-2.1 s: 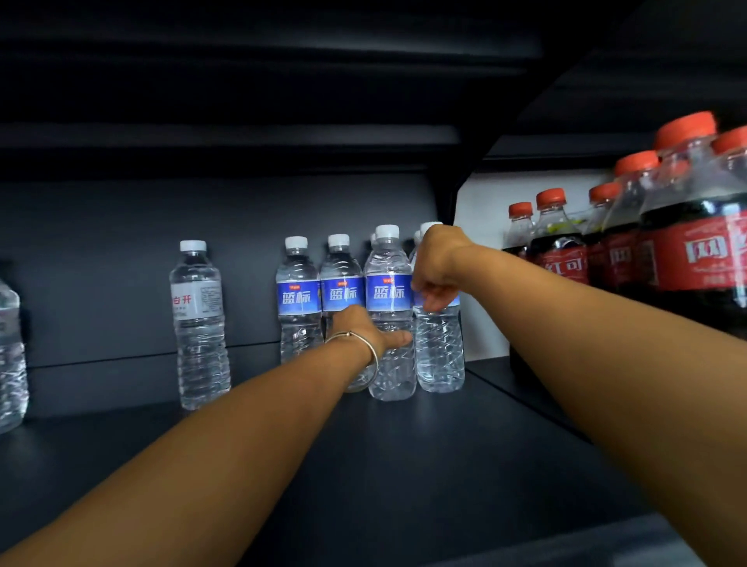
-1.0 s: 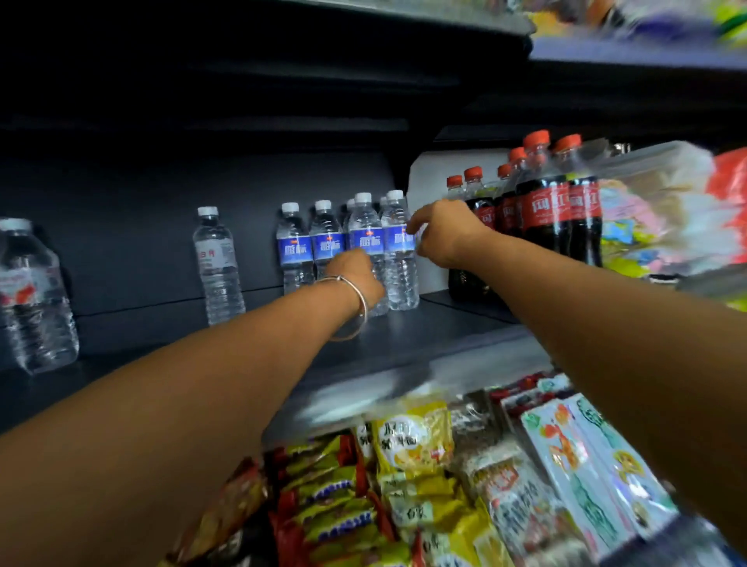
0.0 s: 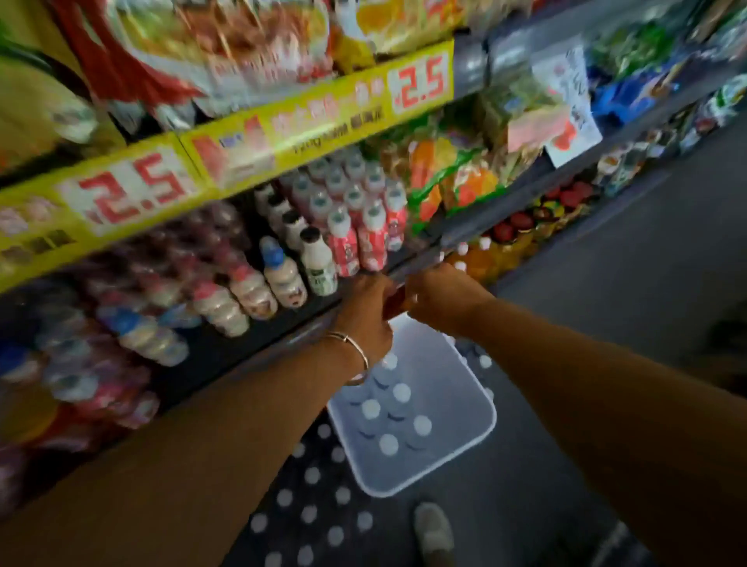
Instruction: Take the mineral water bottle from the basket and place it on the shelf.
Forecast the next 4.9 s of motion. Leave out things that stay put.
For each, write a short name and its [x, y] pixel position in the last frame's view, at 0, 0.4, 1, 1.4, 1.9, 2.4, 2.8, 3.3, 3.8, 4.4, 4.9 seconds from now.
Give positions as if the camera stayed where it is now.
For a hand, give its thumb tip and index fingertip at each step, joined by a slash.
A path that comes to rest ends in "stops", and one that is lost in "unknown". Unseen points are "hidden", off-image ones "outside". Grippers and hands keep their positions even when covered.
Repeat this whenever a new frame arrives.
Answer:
blue-label water bottle: [388, 369] [388, 369] [394, 356] [426, 250] hidden hidden hidden hidden hidden hidden hidden
left hand: [378, 322]/[389, 296] [379, 375]/[374, 348] [374, 371]/[370, 344] [404, 305]/[408, 267] unknown
right hand: [410, 305]/[407, 292] [382, 379]/[384, 352] [384, 372]/[385, 343] [405, 256]/[403, 238] unknown

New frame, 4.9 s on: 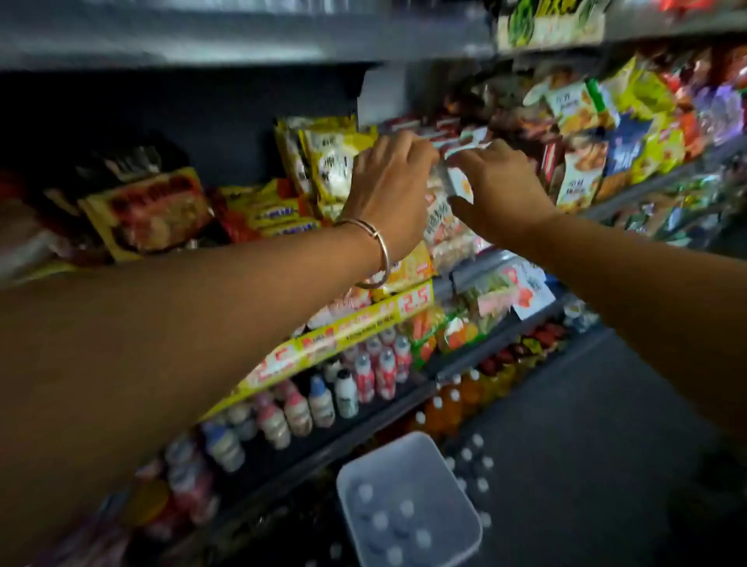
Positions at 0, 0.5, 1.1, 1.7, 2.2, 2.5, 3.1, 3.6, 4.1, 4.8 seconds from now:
blue-label water bottle: [405, 517] [405, 517] [403, 508] [409, 378] outside outside outside outside outside outside
left hand: [422, 192]/[434, 152] [396, 466]/[404, 447] [384, 491]/[389, 471] [393, 400]/[394, 381] [398, 0]/outside outside outside outside outside outside
right hand: [451, 195]/[450, 160] [410, 491]/[410, 462] [398, 526]/[399, 504] [417, 366]/[412, 361] outside outside outside outside outside outside

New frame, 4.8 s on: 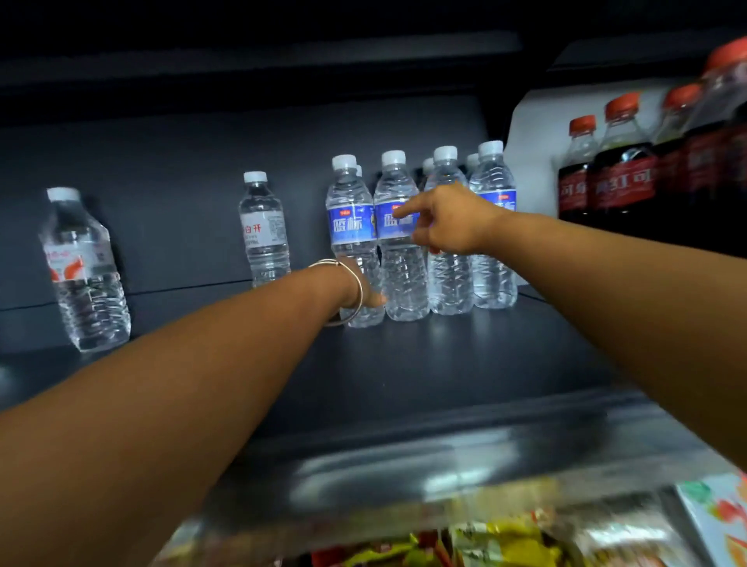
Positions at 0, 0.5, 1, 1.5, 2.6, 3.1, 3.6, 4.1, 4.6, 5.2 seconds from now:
blue-label water bottle: hidden hidden hidden hidden hidden hidden [475, 159] [375, 242] [354, 246] [349, 245]
left hand: [387, 305]/[363, 273] [558, 455]/[545, 341] outside outside outside unknown
right hand: [412, 235]/[393, 211] [651, 406]/[597, 296] outside unknown

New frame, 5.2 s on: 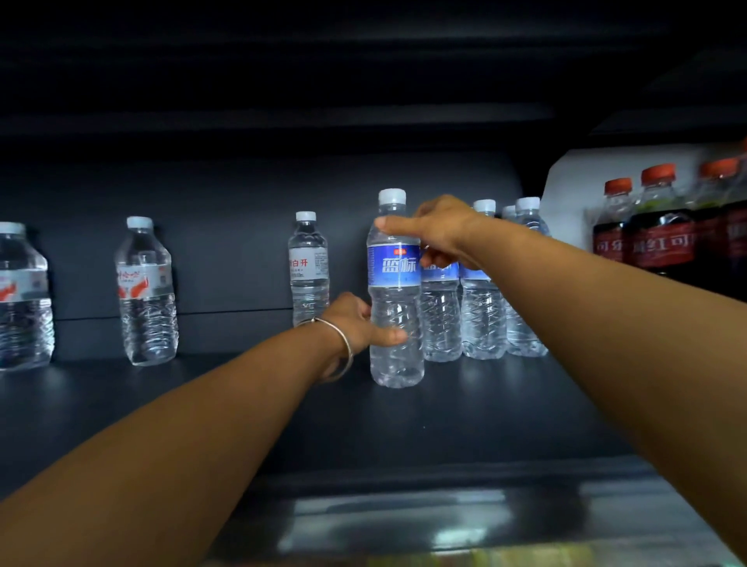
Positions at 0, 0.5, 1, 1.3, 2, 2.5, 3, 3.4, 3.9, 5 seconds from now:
blue-label water bottle: hidden hidden hidden hidden hidden outside outside outside hidden [475, 287]
left hand: [408, 340]/[396, 330] [399, 334]/[398, 323] [415, 337]/[396, 300] outside/[583, 477] outside outside outside outside unknown
right hand: [373, 220]/[405, 239] [382, 226]/[414, 238] [454, 297]/[465, 266] outside/[649, 470] outside outside outside outside unknown

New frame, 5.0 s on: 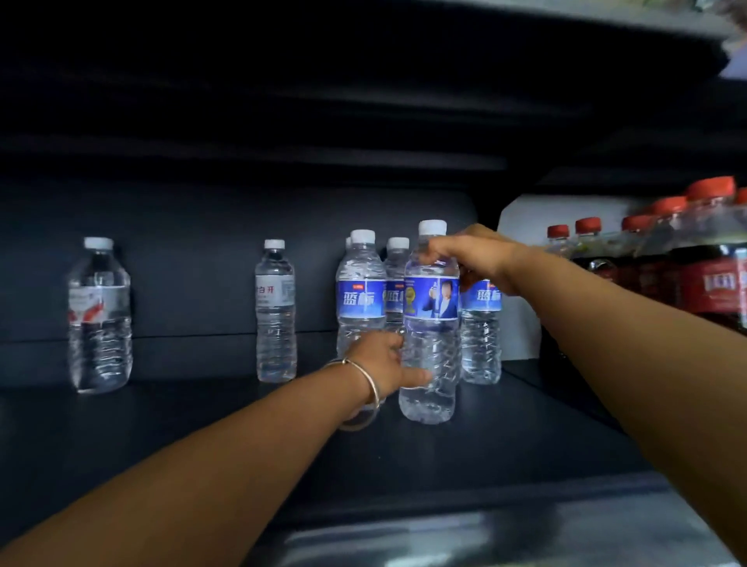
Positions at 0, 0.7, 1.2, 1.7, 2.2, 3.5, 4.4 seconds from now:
blue-label water bottle: [431, 321] [437, 321] [427, 317] [414, 316] [413, 309] stops
left hand: [429, 379]/[411, 348] [439, 376]/[416, 351] [406, 371]/[394, 354] [397, 374]/[391, 361] [415, 382]/[408, 365] unknown
right hand: [416, 258]/[426, 267] [422, 271]/[421, 271] [419, 287]/[423, 269] [408, 284]/[419, 263] [411, 296]/[441, 259] unknown

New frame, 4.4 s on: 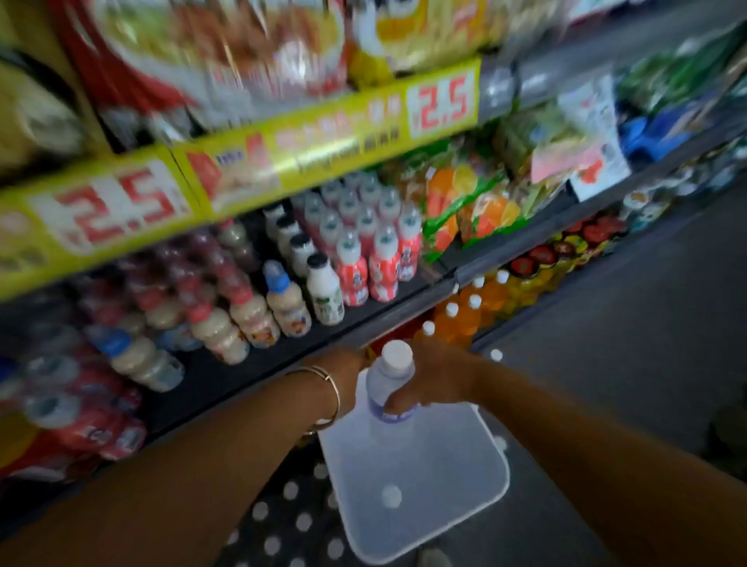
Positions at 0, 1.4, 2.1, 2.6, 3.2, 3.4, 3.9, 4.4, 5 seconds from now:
blue-label water bottle: [390, 504] [390, 504] [390, 504] [390, 504] [390, 504] [390, 504] [390, 504] [390, 504] [408, 414]

